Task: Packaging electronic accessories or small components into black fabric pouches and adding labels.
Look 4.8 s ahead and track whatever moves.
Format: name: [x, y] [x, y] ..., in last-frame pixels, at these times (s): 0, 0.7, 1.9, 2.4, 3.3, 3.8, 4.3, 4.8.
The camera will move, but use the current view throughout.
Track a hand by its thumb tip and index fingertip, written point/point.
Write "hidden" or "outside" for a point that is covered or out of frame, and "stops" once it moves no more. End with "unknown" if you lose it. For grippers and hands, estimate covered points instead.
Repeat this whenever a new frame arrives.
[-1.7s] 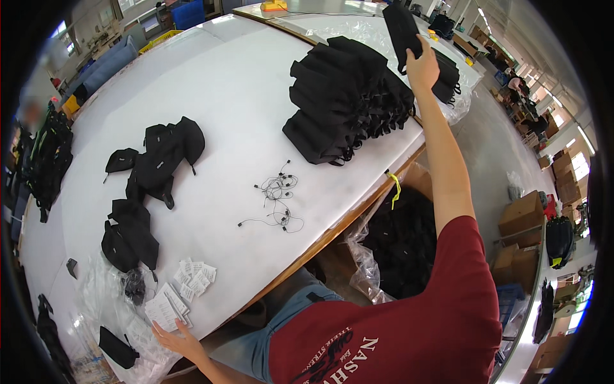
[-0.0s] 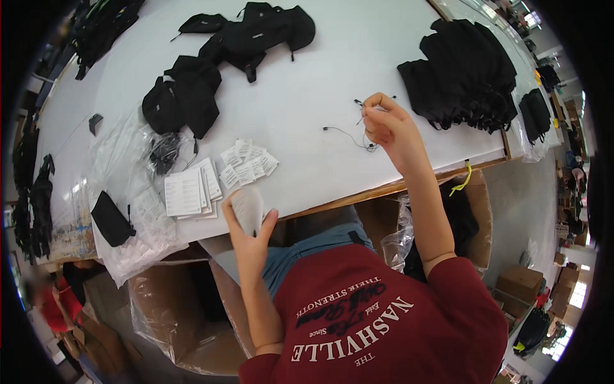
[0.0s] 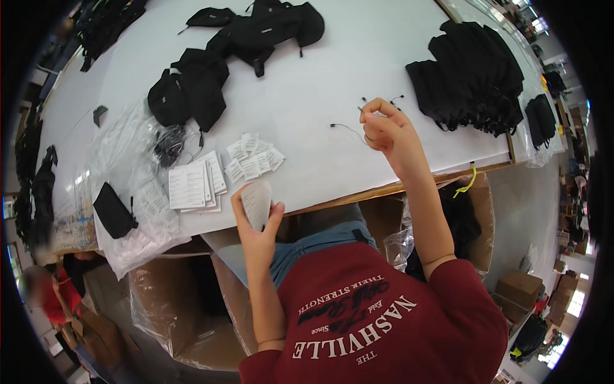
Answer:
black zip pouch: [253, 55] [253, 55] [245, 54] [307, 111] [303, 140] [298, 141] stops
gray and white hang tag: [256, 204] [276, 220] [319, 190] [345, 147] [315, 194] [318, 193] [320, 200] [317, 205]
black tag string: [366, 119] [314, 183] [329, 177] [331, 150] [310, 187] [310, 179] [311, 189] [311, 194]
left hand: [276, 208]/[250, 190] [286, 207]/[280, 193] [256, 73]/[250, 78] [309, 153]/[314, 144] [299, 187]/[300, 181] [286, 191]/[287, 188] [308, 192]/[306, 193] [309, 195]/[304, 195]
right hand: [368, 114]/[367, 119] [296, 195]/[299, 191] [327, 187]/[329, 191] [330, 158]/[331, 159] [311, 192]/[309, 186] [332, 172]/[333, 165] [318, 183]/[318, 184] [315, 192]/[320, 195]

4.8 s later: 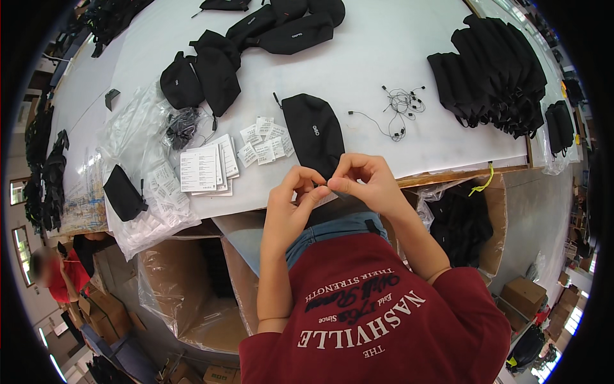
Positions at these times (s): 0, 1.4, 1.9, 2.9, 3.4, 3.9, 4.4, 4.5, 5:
black zip pouch: [314, 131] [314, 137] [325, 127] [307, 183] [299, 179] stops
gray and white hang tag: [331, 196] [343, 197] hidden hidden hidden [359, 191] [394, 206] [397, 208] [428, 138]
black tag string: [325, 183] [323, 184] hidden hidden hidden hidden [367, 190] [370, 190] [383, 158]
left hand: [323, 185]/[319, 184] [324, 194]/[321, 196] [355, 209]/[353, 202] [305, 205]/[312, 192] [311, 207]/[308, 184] [316, 202]/[323, 172] [317, 197]/[328, 180] stops
right hand: [329, 182]/[335, 185] [330, 182]/[339, 187] [333, 157]/[339, 144] [340, 192]/[336, 183] [316, 159]/[312, 156] [351, 206]/[358, 201] [382, 212]/[375, 196] [385, 215]/[381, 193] [427, 139]/[425, 141]

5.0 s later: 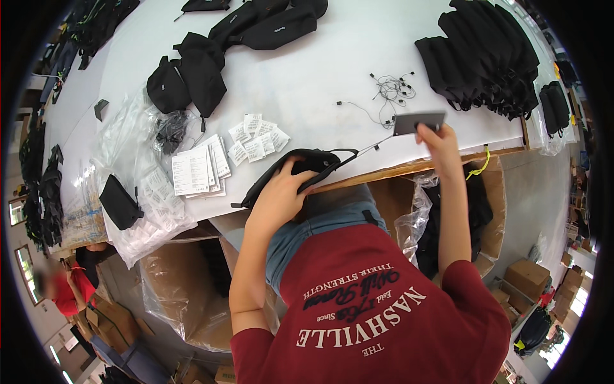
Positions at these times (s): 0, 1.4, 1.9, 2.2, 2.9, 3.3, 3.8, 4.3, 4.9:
black zip pouch: [293, 170] [279, 171] [278, 176] [279, 173] [248, 185] [256, 182] [293, 195] [253, 195] [246, 200]
small white sachet: hidden hidden [237, 152] [251, 151] hidden hidden hidden hidden hidden
left hand: [311, 189]/[316, 174] [293, 189]/[287, 182] [243, 157]/[232, 147] [248, 155]/[243, 152] [249, 186]/[252, 169] [264, 188]/[255, 171] [302, 198]/[298, 177] [245, 181]/[260, 188] [241, 190]/[252, 191]
right hand: [418, 124]/[417, 126] [305, 181]/[305, 168] [312, 178]/[315, 169] [310, 176]/[314, 168] [293, 173]/[294, 172] [310, 163]/[300, 168] [308, 140]/[306, 129] [303, 235]/[303, 230] [295, 243]/[295, 237]

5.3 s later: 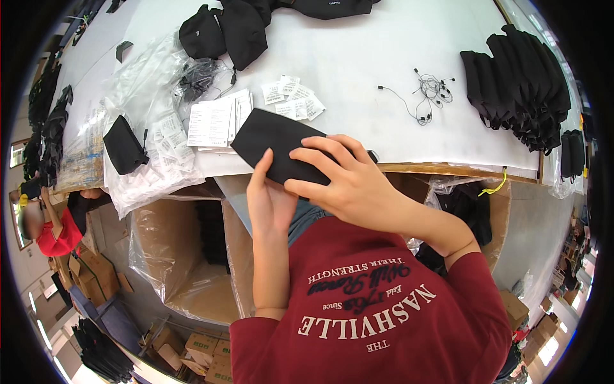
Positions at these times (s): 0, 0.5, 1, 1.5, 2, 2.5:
black zip pouch: [288, 149] [315, 180] [331, 190] hidden [562, 95] [564, 87]
left hand: [262, 154]/[274, 138] [293, 197]/[273, 157] [280, 185]/[277, 173] [222, 143]/[209, 130] [220, 138]/[196, 127] [196, 133]/[190, 132]
right hand: [315, 200]/[297, 182] [342, 179]/[327, 152] [355, 178]/[343, 164] unknown

